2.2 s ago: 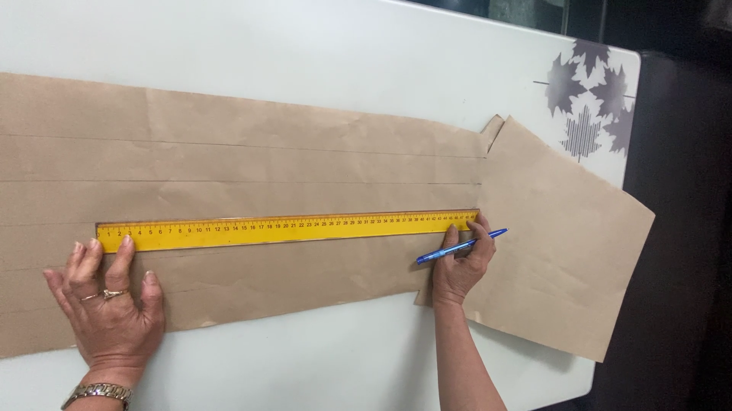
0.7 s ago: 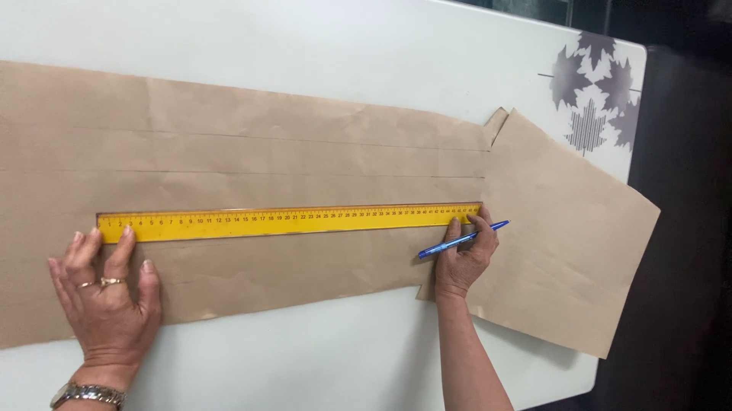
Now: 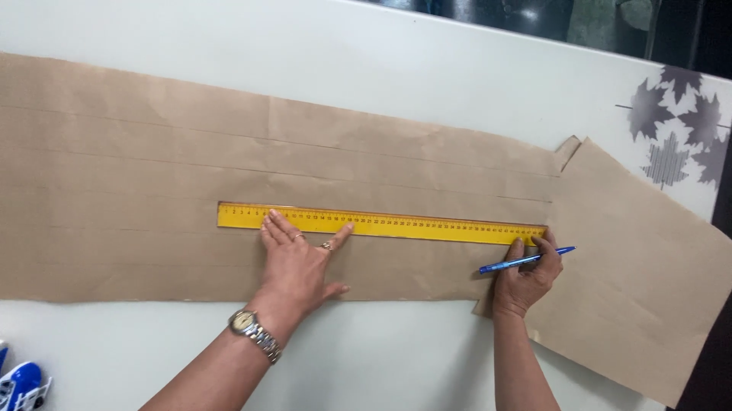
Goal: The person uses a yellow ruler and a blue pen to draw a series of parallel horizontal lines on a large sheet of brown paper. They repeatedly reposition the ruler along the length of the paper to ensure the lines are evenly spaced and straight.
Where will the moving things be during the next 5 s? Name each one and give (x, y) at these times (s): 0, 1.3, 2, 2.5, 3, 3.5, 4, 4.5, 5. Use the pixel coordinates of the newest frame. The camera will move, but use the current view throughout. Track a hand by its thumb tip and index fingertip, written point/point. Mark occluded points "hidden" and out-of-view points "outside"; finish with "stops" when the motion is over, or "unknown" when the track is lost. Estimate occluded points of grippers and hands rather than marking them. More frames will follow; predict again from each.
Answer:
yellow ruler: (383, 226) (378, 225) (378, 225) (376, 228) (373, 242) (370, 258) stops
blue pen: (527, 260) (489, 219) (595, 228) (549, 258) (549, 274) (529, 282) stops
left hand: (345, 292)/(348, 226) (343, 289)/(355, 222) (341, 292)/(351, 224) (301, 261)/(294, 219) (246, 266)/(232, 232) (244, 274)/(236, 246) stops
right hand: (522, 240)/(532, 241) (459, 219)/(453, 212) (566, 220)/(556, 221) (544, 245)/(548, 234) (541, 261)/(544, 259) (521, 269)/(530, 267) (519, 269)/(530, 272) stops

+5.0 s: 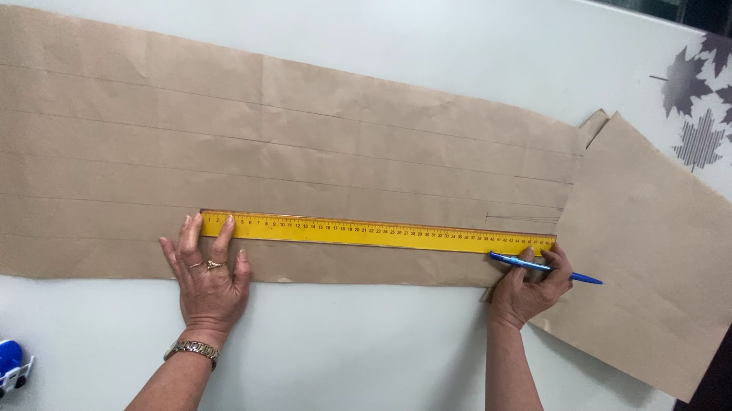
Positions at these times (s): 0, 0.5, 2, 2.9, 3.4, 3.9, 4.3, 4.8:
yellow ruler: (379, 234) (365, 232) (368, 234) (368, 234) (368, 234) (368, 234) (371, 235) (362, 263)
blue pen: (544, 268) (541, 266) (453, 243) (393, 213) (592, 232) (620, 253) (548, 264) (533, 292)
left hand: (240, 253)/(233, 221) (234, 253)/(225, 222) (344, 311)/(348, 244) (345, 307)/(349, 243) (344, 305)/(358, 238) (344, 305)/(356, 237) (262, 270)/(234, 217) (234, 280)/(220, 249)
right hand: (533, 249)/(544, 256) (529, 251)/(543, 250) (434, 224)/(421, 212) (366, 217)/(362, 210) (558, 224)/(551, 233) (591, 235)/(582, 240) (543, 253)/(554, 240) (520, 277)/(537, 272)

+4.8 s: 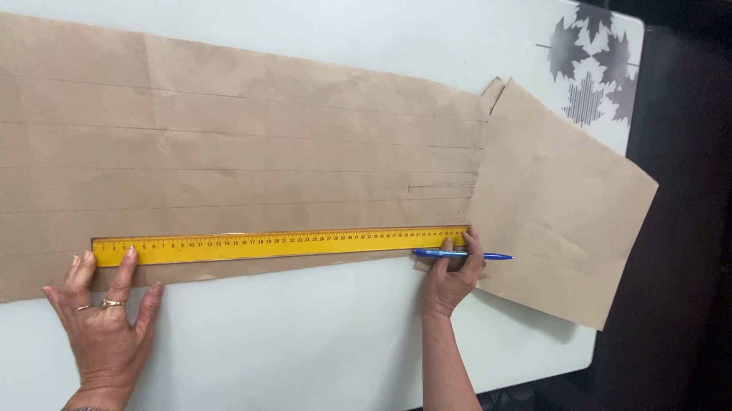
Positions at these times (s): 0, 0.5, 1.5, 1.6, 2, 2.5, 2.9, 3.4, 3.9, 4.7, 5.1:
left hand: (155, 288)/(132, 256) (151, 288)/(144, 265) (150, 288)/(146, 259) (149, 287)/(145, 259) (155, 294)/(148, 263) (153, 296)/(140, 266) (154, 297)/(142, 265) (158, 302)/(139, 265) (219, 328)/(203, 257) (261, 323)/(250, 255) (269, 322)/(268, 254)

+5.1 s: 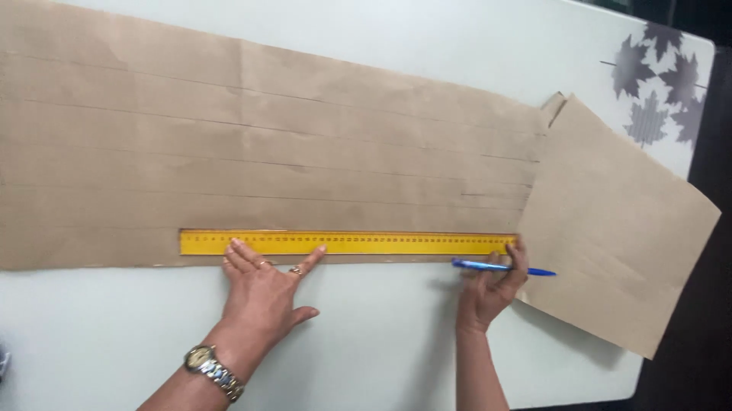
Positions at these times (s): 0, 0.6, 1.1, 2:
blue pen: (503, 268) (262, 220) (263, 219) (565, 235)
left hand: (319, 312)/(322, 248) (316, 312)/(283, 266) (322, 309)/(281, 263) (310, 313)/(318, 248)
right hand: (490, 254)/(503, 244) (235, 228)/(233, 219) (243, 226)/(238, 219) (532, 231)/(530, 230)

